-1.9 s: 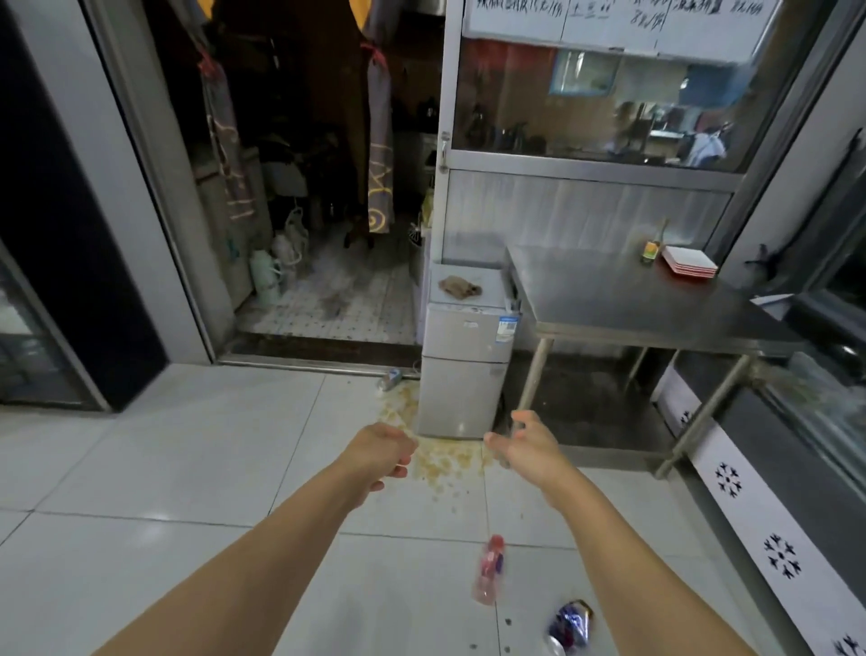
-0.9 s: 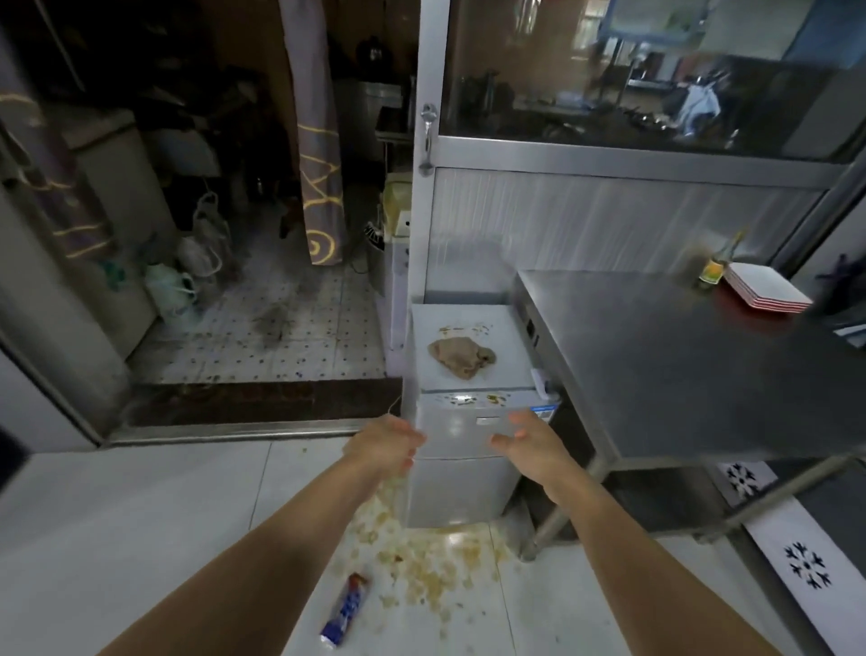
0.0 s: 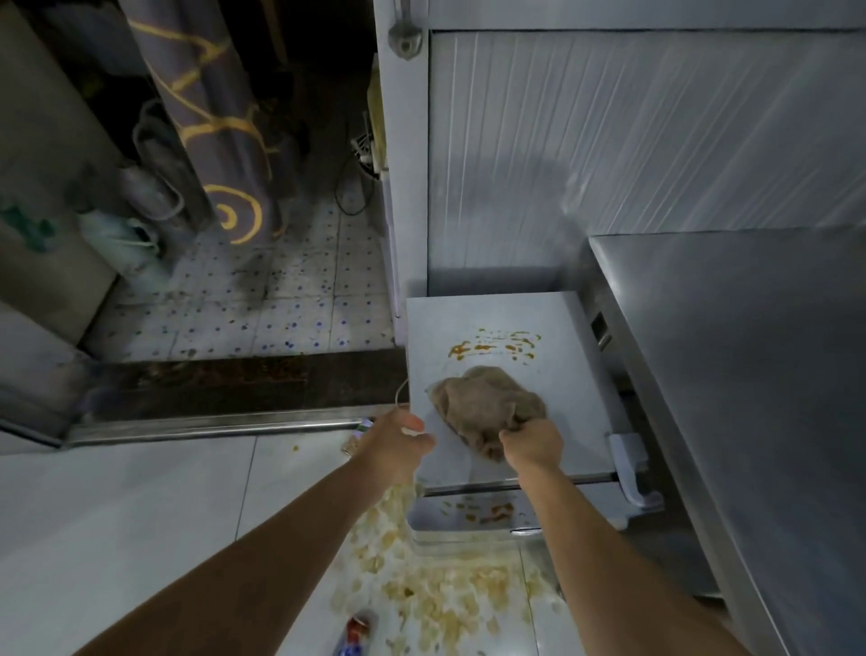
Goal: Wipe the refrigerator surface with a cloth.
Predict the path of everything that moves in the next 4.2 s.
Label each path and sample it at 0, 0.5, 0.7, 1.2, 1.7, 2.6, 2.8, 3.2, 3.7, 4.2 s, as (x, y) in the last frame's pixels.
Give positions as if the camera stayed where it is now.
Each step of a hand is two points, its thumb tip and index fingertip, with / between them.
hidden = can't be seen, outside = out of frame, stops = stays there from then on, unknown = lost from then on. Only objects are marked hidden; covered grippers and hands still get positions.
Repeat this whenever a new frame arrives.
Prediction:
brown-gray cleaning cloth: (487, 407) (472, 422) (443, 422) (457, 438) (503, 399) (520, 321) (510, 330) (560, 326) (503, 321) (448, 341)
left hand: (434, 439)/(424, 429) (391, 423)/(389, 408) (369, 387)/(371, 395) (409, 422)/(444, 377) (465, 320)/(459, 342) (450, 327)/(458, 292) (445, 331)/(456, 299) (430, 335)/(450, 312) (410, 344)/(425, 313) (395, 354)/(415, 317)
right hand: (503, 427)/(509, 435) (524, 355)/(529, 367) (523, 327)/(519, 350) (496, 440)/(507, 391) (552, 346)/(563, 343) (510, 349)/(533, 324) (510, 338)/(530, 308) (550, 338)/(565, 311) (491, 332)/(502, 305) (433, 355)/(449, 329)

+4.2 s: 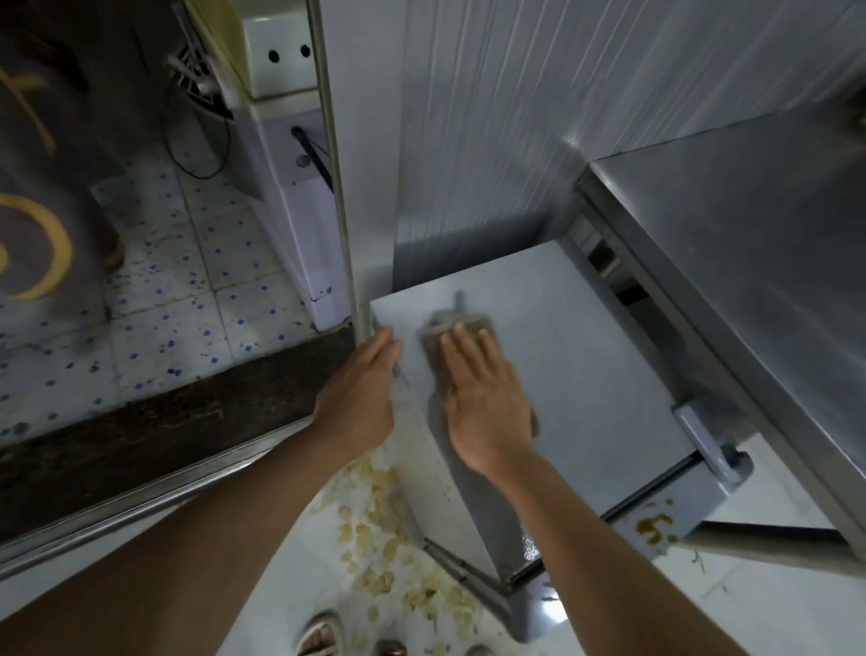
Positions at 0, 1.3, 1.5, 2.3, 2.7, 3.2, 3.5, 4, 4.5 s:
brown-gray cleaning cloth: (457, 352) (648, 486) (572, 532) (606, 537) (545, 529) (509, 463) (441, 357) (381, 302) (457, 286)
left hand: (386, 390)/(397, 329) (508, 512)/(529, 456) (500, 533)/(525, 477) (478, 560)/(496, 487) (454, 530)/(481, 461) (409, 467)/(437, 403) (367, 389)/(385, 332) (346, 358)/(348, 315) (373, 345)/(383, 294)
right hand: (448, 379)/(451, 333) (636, 527)/(651, 476) (586, 590)/(580, 528) (621, 577)/(607, 512) (561, 584)/(536, 519) (543, 486)/(520, 439) (461, 374)/(453, 340) (373, 342)/(359, 302) (456, 293)/(455, 261)

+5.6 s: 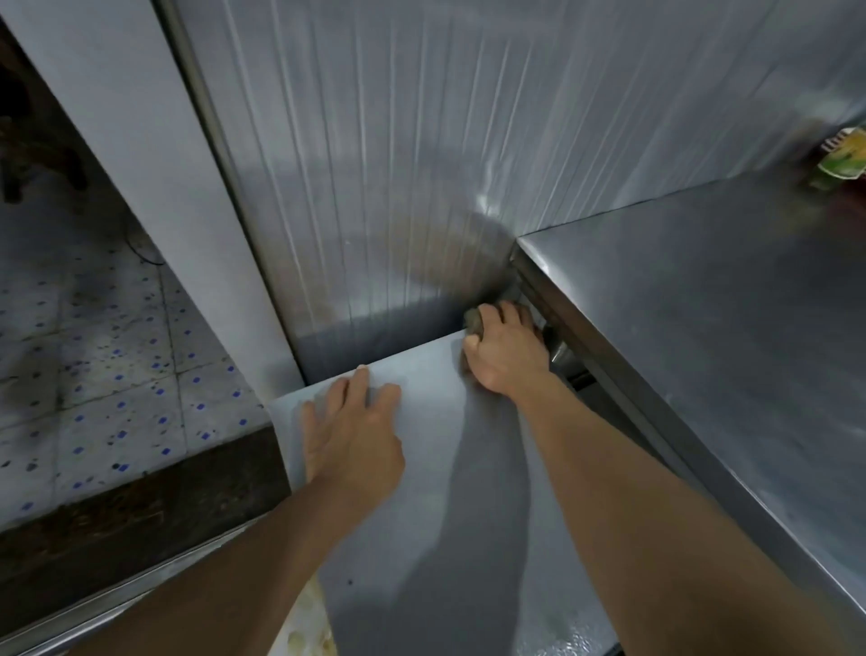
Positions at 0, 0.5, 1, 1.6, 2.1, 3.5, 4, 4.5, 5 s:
brown-gray cleaning cloth: (484, 325) (560, 405) (411, 424) (350, 486) (330, 503) (600, 465) (623, 507) (591, 528) (406, 512)
left hand: (389, 423)/(397, 377) (377, 429)/(389, 380) (295, 473)/(323, 412) (255, 476)/(292, 416) (252, 489)/(274, 403) (427, 531)/(456, 473) (344, 574)/(363, 496) (327, 590)/(352, 514) (282, 608)/(311, 512)
right hand: (473, 332)/(480, 315) (538, 436)/(566, 387) (399, 474)/(399, 413) (326, 551)/(340, 483) (313, 599)/(304, 503) (579, 489)/(613, 440) (607, 550)/(633, 493) (577, 558)/(606, 497) (372, 554)/(390, 478)

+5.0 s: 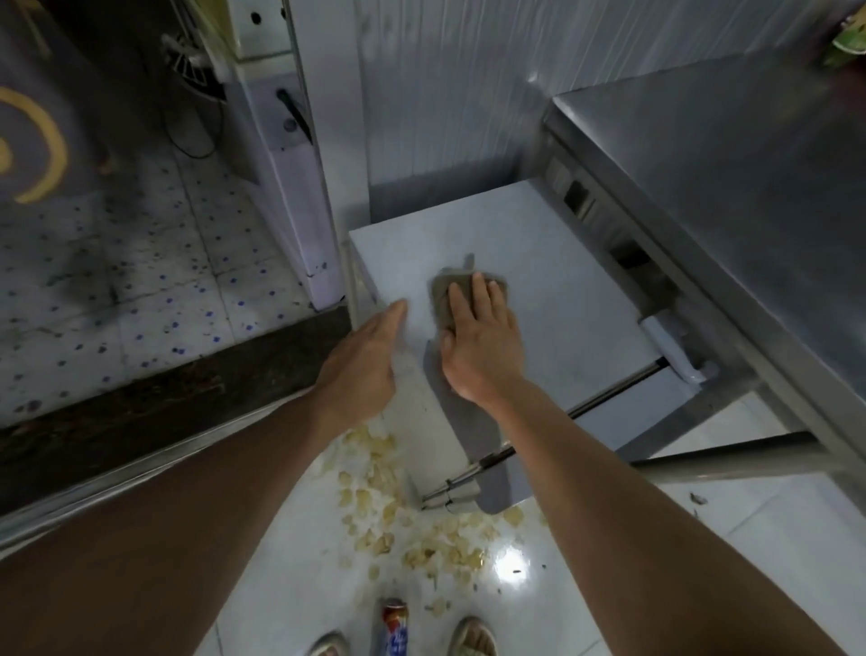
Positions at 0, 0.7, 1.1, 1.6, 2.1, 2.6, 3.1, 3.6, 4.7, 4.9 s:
brown-gray cleaning cloth: (467, 299) (455, 399) (588, 371) (595, 375) (654, 326) (654, 321) (646, 388) (629, 388) (582, 448) (572, 445)
left hand: (383, 354)/(399, 293) (417, 390)/(426, 328) (462, 392)/(472, 342) (505, 396)/(523, 349) (520, 387)/(544, 344) (518, 389)/(541, 345) (479, 421)/(497, 372) (452, 462)/(476, 414) (503, 496)/(497, 453) (505, 494)/(502, 454)
right hand: (443, 325)/(453, 279) (451, 449)/(437, 394) (592, 398)/(590, 349) (601, 408)/(599, 353) (643, 361)/(668, 306) (648, 348)/(666, 304) (624, 422)/(659, 368) (622, 423)/(638, 369) (588, 485)/(588, 430) (568, 464)/(587, 427)

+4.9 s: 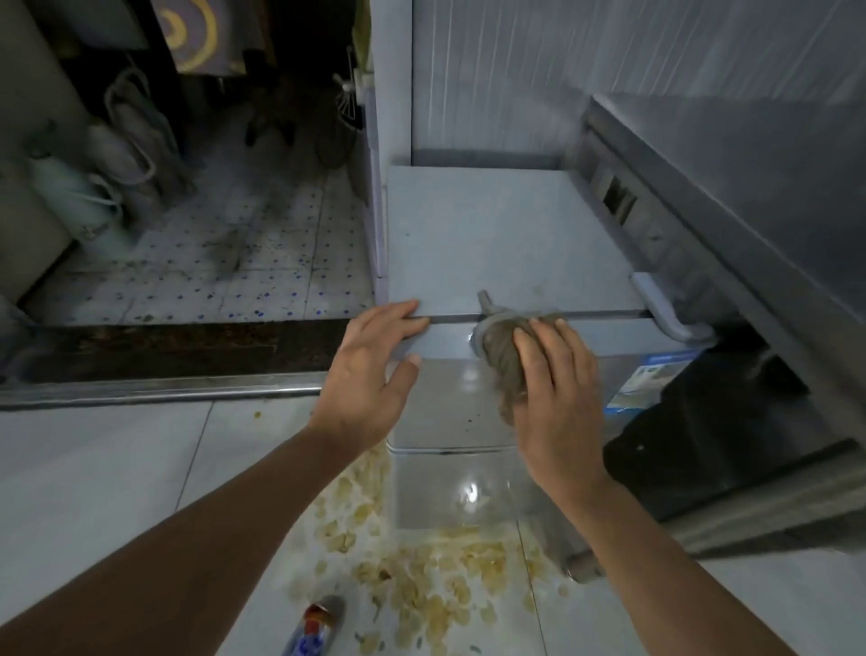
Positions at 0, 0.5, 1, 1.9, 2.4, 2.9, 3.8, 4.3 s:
brown-gray cleaning cloth: (509, 350) (480, 356) (392, 354) (494, 370) (502, 378) (637, 378) (497, 423) (533, 399)
left hand: (414, 353)/(425, 316) (382, 396)/(381, 339) (349, 402)/(340, 356) (407, 394)/(407, 344) (419, 384)/(412, 339) (421, 381)/(408, 338) (408, 428)/(401, 397) (406, 430)/(400, 411)
right hand: (505, 381)/(525, 325) (493, 380)/(489, 333) (407, 387)/(375, 353) (499, 394)/(500, 363) (490, 402)/(500, 374) (622, 383)/(685, 368) (479, 448)/(504, 417) (510, 417)/(546, 385)

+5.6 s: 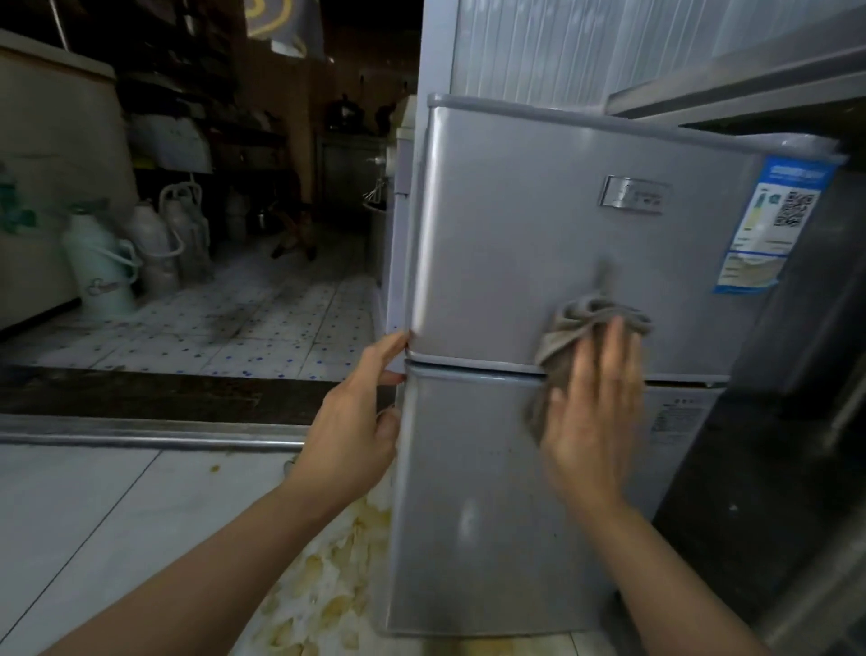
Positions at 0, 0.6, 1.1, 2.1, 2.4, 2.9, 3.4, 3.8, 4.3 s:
brown-gray cleaning cloth: (582, 345) (438, 366) (687, 397) (545, 481) (537, 392) (477, 400) (430, 383) (429, 514) (494, 473)
left hand: (397, 411)/(411, 328) (383, 413)/(373, 324) (428, 411)/(413, 333) (414, 476)/(400, 395) (408, 472)/(399, 399) (399, 483)/(398, 425) (365, 504)/(359, 440) (357, 526)/(353, 465) (406, 529)/(398, 460)
right hand: (556, 385)/(584, 329) (456, 406)/(427, 362) (665, 425)/(690, 386) (523, 510)/(517, 469) (524, 420)/(519, 383) (491, 425)/(462, 389) (432, 406)/(402, 369) (440, 535)/(391, 511) (502, 502)/(478, 471)

